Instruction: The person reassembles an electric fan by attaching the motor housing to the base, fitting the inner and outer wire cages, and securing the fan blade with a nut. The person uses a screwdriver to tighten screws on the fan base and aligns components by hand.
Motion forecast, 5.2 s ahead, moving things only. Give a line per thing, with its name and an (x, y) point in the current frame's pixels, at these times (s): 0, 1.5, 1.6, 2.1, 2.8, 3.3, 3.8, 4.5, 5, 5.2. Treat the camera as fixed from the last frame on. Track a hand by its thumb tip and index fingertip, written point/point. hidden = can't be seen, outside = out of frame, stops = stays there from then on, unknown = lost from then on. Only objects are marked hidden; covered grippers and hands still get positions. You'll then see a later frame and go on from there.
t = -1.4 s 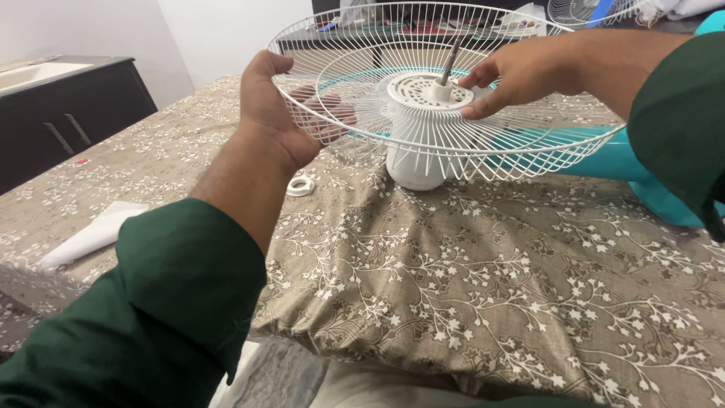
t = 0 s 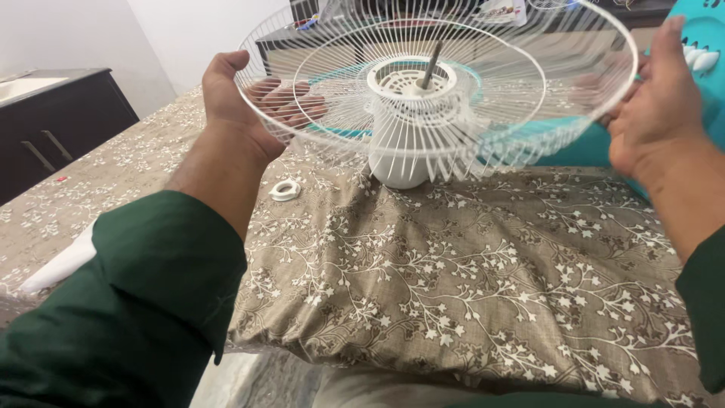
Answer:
white wire fan cage: (421, 79) (523, 24) (540, 16) (439, 37) (432, 70) (431, 81) (436, 79) (412, 79) (419, 83) (421, 86)
teal fan base with white motor: (561, 143) (551, 134) (551, 132) (480, 136) (584, 134) (636, 123) (542, 141) stops
left hand: (241, 56)/(281, 76) (426, 124)/(371, 72) (425, 123)/(371, 70) (419, 123)/(368, 70) (426, 120)/(374, 105) (405, 124)/(411, 113) (284, 87)/(316, 91) (249, 62)/(259, 76) (257, 68)/(279, 71) (244, 65)/(278, 78)
right hand: (677, 27)/(608, 43) outside outside (546, 58)/(494, 72) (488, 77)/(475, 118) (514, 109)/(473, 140) (478, 111)/(445, 143) (602, 56)/(571, 89) (592, 15)/(547, 18) outside/(562, 6)

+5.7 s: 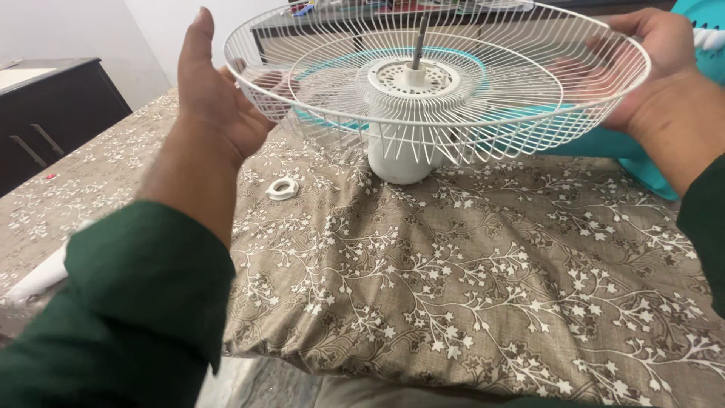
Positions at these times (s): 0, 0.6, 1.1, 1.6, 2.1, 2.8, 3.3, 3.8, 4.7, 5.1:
white wire fan cage: (425, 78) (429, 73) (425, 74) (427, 75) (427, 71) (426, 76) (413, 23) (179, 105) (280, 91) (280, 91)
teal fan base with white motor: (555, 133) (555, 133) (555, 133) (555, 133) (555, 133) (555, 133) (555, 133) (554, 130) (567, 112) (563, 106)
translucent white fan blade: hidden hidden hidden hidden hidden hidden hidden (360, 94) (360, 94) (371, 65)
left hand: (199, 10)/(272, 37) (228, 39)/(269, 46) (228, 40)/(247, 45) (234, 49)/(259, 61) (221, 49)/(240, 72) (223, 36)/(270, 40) (208, 45)/(261, 36) (100, 130)/(119, 155) (380, 83)/(368, 66) (401, 87)/(387, 87)
right hand: (615, 18)/(577, 32) (628, 8)/(570, 16) (622, 32)/(575, 43) (627, 27)/(585, 40) (616, 24)/(571, 34) (617, 24)/(573, 28) (615, 24)/(569, 41) (468, 129)/(489, 98) (471, 122)/(485, 109) (463, 122)/(482, 114)

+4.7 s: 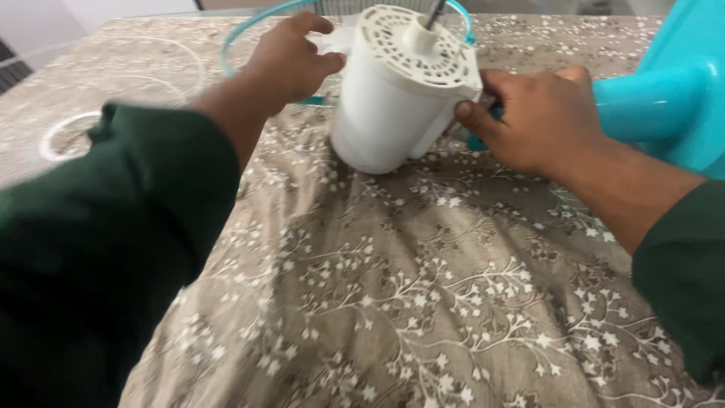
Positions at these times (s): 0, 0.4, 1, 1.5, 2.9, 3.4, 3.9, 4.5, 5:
teal-rimmed wire fan cage: (340, 48) (340, 48) (340, 48) (340, 48) hidden hidden outside hidden hidden
teal fan base with white motor: (595, 111) (603, 111) (586, 117) (582, 122) (572, 111) (571, 110) (560, 107) (555, 109) (554, 112)
translucent white fan blade: (338, 43) (321, 34) (159, 10) (119, 97) (51, 159) stops
left hand: (335, 58)/(320, 34) (363, 61)/(345, 61) (192, 29)/(160, 36) (141, 97)/(88, 96) unknown
right hand: (455, 113)/(468, 93) (446, 114)/(464, 99) (447, 109)/(465, 97) (445, 116)/(464, 103) (445, 99)/(469, 95) (442, 99)/(466, 87) (414, 130)/(457, 93) (401, 143)/(438, 58) (408, 142)/(435, 56)

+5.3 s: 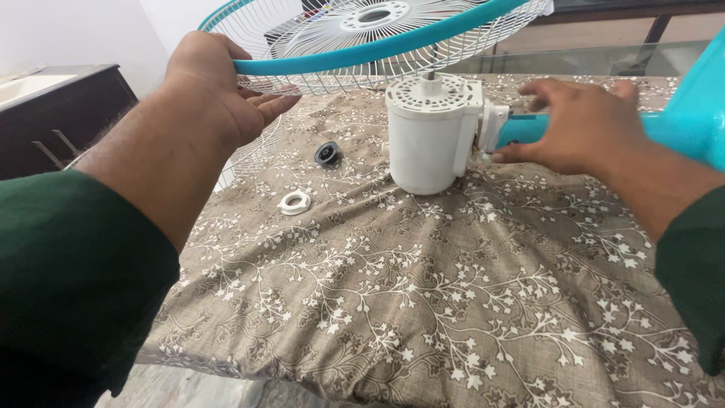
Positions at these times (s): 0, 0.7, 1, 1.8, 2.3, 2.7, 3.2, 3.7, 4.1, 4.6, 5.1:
teal-rimmed wire fan cage: (374, 25) (395, 20) (409, 21) (447, 90) (442, 89) (447, 87) (443, 88) (442, 92) (441, 91) (436, 94) (431, 95)
teal fan base with white motor: (544, 131) (567, 137) (567, 130) (574, 135) (594, 145) stops
left hand: (235, 51)/(258, 65) (240, 48)/(261, 66) (240, 43)/(254, 65) (275, 90)/(291, 122) (280, 109)/(291, 134) (275, 84)/(293, 120) (251, 61)/(281, 105) (272, 85)/(279, 117) (285, 91)/(283, 121) (240, 104)/(284, 144) (306, 214)/(299, 195)
right hand: (496, 164)/(528, 94) (523, 159)/(551, 122) (524, 149)/(550, 115) (543, 152)/(595, 131) (687, 54)/(651, 58) (677, 49)/(658, 29) (681, 42)/(644, 57) (650, 62)/(640, 50) (673, 36)/(660, 56) (673, 9)/(647, 39) (649, 18)/(659, 25)

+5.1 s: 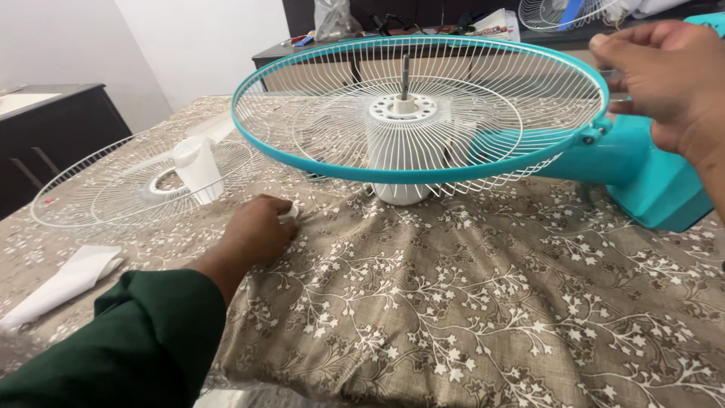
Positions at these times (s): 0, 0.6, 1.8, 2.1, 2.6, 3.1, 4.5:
teal-rimmed wire fan cage: (413, 110) (425, 109) (428, 119) stops
white plastic ring nut: (288, 212) (172, 134) (406, 104) (408, 100) (409, 103) stops
left hand: (296, 223)/(289, 205) (199, 121)/(186, 142) (411, 120)/(388, 102) (412, 100)/(392, 103) (402, 106)/(404, 91) (388, 92)/(387, 68) (400, 96)/(390, 65)
right hand: (600, 45)/(610, 51) (541, 46)/(551, 29) (435, 128)/(419, 91) (435, 127)/(422, 94) (435, 128)/(428, 100) (439, 131)/(429, 94) (441, 136)/(433, 104)

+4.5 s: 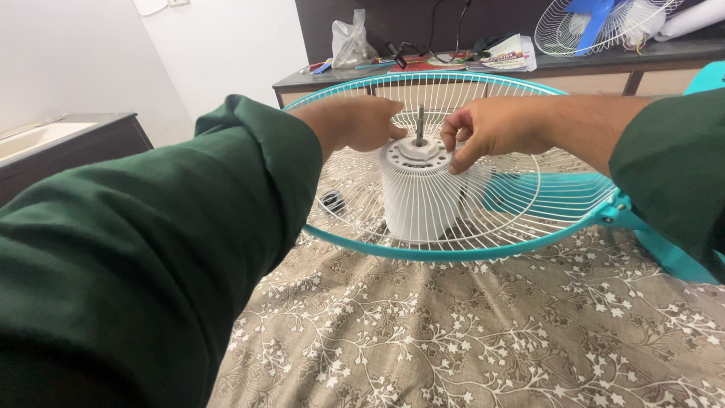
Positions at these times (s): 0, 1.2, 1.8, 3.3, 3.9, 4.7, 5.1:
left hand: (411, 137)/(400, 106) (406, 149)/(396, 102) (412, 194)/(385, 150) (416, 198)/(381, 161) (416, 202)/(376, 166) stops
right hand: (452, 178)/(443, 143) (448, 175)/(433, 137) (442, 165)/(429, 131) (425, 162)/(409, 129) (414, 160)/(428, 139) (420, 162)/(423, 142) (407, 155)/(439, 140)

